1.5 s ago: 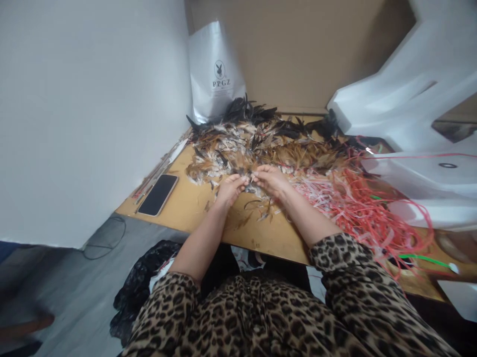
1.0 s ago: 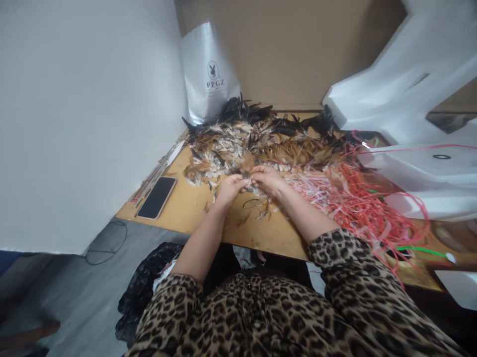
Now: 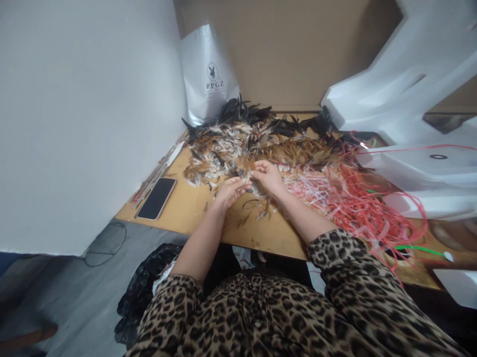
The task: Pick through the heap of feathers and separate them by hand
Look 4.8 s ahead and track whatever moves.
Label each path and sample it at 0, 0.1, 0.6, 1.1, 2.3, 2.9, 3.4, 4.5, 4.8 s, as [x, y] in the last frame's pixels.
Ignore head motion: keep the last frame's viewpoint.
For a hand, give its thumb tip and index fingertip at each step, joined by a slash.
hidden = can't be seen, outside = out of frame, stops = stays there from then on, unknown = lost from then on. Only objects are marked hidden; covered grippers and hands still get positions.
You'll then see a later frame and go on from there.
bunch of brown feathers: [244, 168] [246, 168] [244, 167] [244, 167] [246, 167] [239, 165] [240, 166] [227, 162] [228, 163]
left hand: [247, 181]/[246, 181] [247, 182]/[247, 181] [246, 181]/[246, 181] [247, 180]/[247, 181] [249, 180]/[249, 181] [244, 177]/[246, 178] [245, 177]/[246, 179] [234, 171]/[235, 173] [235, 172]/[236, 173]
right hand: [250, 172]/[254, 167] [250, 173]/[253, 167] [250, 173]/[252, 164] [248, 174]/[251, 164] [245, 176]/[251, 179] [245, 182]/[244, 172] [244, 182]/[244, 174] [256, 188]/[259, 190] [258, 189]/[258, 190]

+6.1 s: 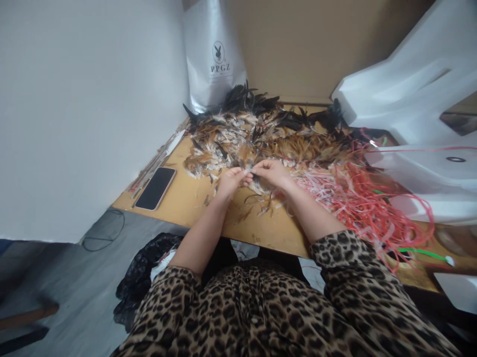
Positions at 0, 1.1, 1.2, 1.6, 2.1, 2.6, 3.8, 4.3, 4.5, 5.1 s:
bunch of brown feathers: [245, 159] [243, 161] [243, 161] [245, 160] [245, 156] [246, 160] [234, 156] [237, 157] [239, 159] [244, 162]
pale tan feather: hidden hidden hidden hidden hidden hidden [253, 172] [255, 163] [252, 163] [263, 152]
left hand: [250, 171]/[249, 174] [248, 173]/[249, 172] [248, 173]/[249, 172] [249, 173]/[248, 174] [249, 169]/[247, 172] [251, 173]/[251, 175] [241, 166]/[241, 168] [244, 168]/[244, 170] [246, 169]/[246, 172] [249, 173]/[250, 172]
right hand: [252, 172]/[255, 174] [253, 169]/[256, 168] [252, 170]/[254, 168] [251, 171]/[253, 171] [252, 167]/[254, 170] [252, 169]/[254, 171] [256, 178]/[258, 179] [256, 169]/[257, 169] [253, 169]/[254, 169] [261, 159]/[261, 161]

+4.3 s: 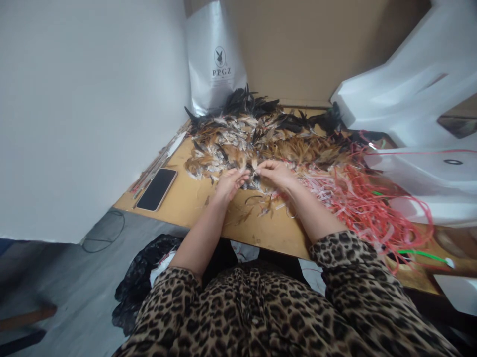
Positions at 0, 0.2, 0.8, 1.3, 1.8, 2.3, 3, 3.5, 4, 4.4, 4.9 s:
bunch of brown feathers: [238, 159] [239, 161] [245, 164] [242, 162] [244, 162] [244, 161] [247, 162] [245, 162] [251, 162] [254, 163] [256, 162]
pale tan feather: [255, 165] [252, 165] [263, 153] [249, 164] hidden hidden hidden hidden hidden hidden hidden
left hand: [244, 170]/[244, 171] [247, 171]/[246, 173] [249, 175]/[250, 174] [248, 172]/[247, 173] [250, 173]/[246, 177] [251, 173]/[248, 176] [252, 175]/[251, 178] [250, 175]/[251, 175] [254, 176]/[253, 179] [255, 179]/[255, 182] [256, 179]/[257, 182]
right hand: [256, 171]/[257, 171] [253, 170]/[254, 171] [261, 161]/[262, 163] [250, 172]/[251, 172] [252, 174]/[252, 176] [250, 172]/[253, 173] [255, 167]/[260, 171] [251, 171]/[255, 173] stops

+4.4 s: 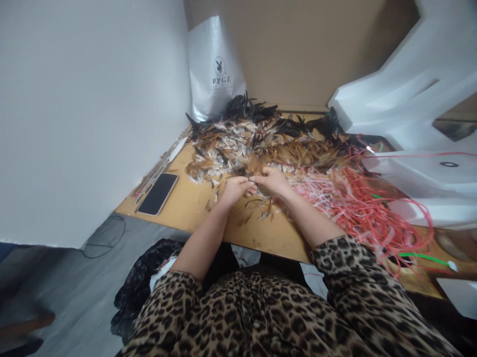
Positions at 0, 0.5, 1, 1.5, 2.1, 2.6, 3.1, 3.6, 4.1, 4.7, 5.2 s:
bunch of brown feathers: [254, 167] [256, 166] [247, 165] [243, 165] [232, 160] [234, 162] [238, 163] [242, 165] [248, 167] stops
left hand: [255, 183]/[255, 186] [256, 183]/[257, 186] [251, 179]/[251, 181] [249, 178]/[251, 178] [241, 171]/[243, 172] [245, 173]/[246, 175] [246, 174]/[247, 176] [250, 177]/[251, 178] [253, 180]/[253, 183] [255, 182]/[255, 185] [257, 184]/[255, 187]
right hand: [250, 179]/[254, 180] [253, 178]/[256, 179] [250, 178]/[253, 174] [249, 181]/[250, 172] [264, 182]/[265, 185] [263, 185]/[264, 186] [266, 177]/[268, 173] [261, 178]/[267, 176] [254, 177]/[262, 181] [255, 177]/[260, 177] [253, 178]/[259, 176]

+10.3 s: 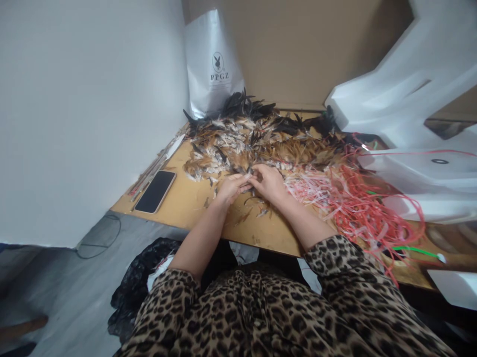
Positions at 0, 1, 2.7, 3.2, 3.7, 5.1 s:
bunch of brown feathers: [241, 163] [242, 164] [256, 164] [248, 164] [237, 158] [237, 161]
right hand: [249, 179]/[250, 170] [249, 179]/[250, 170] [250, 175]/[256, 178] [254, 174]/[256, 175] [267, 192]/[272, 193] [256, 182]/[257, 181]

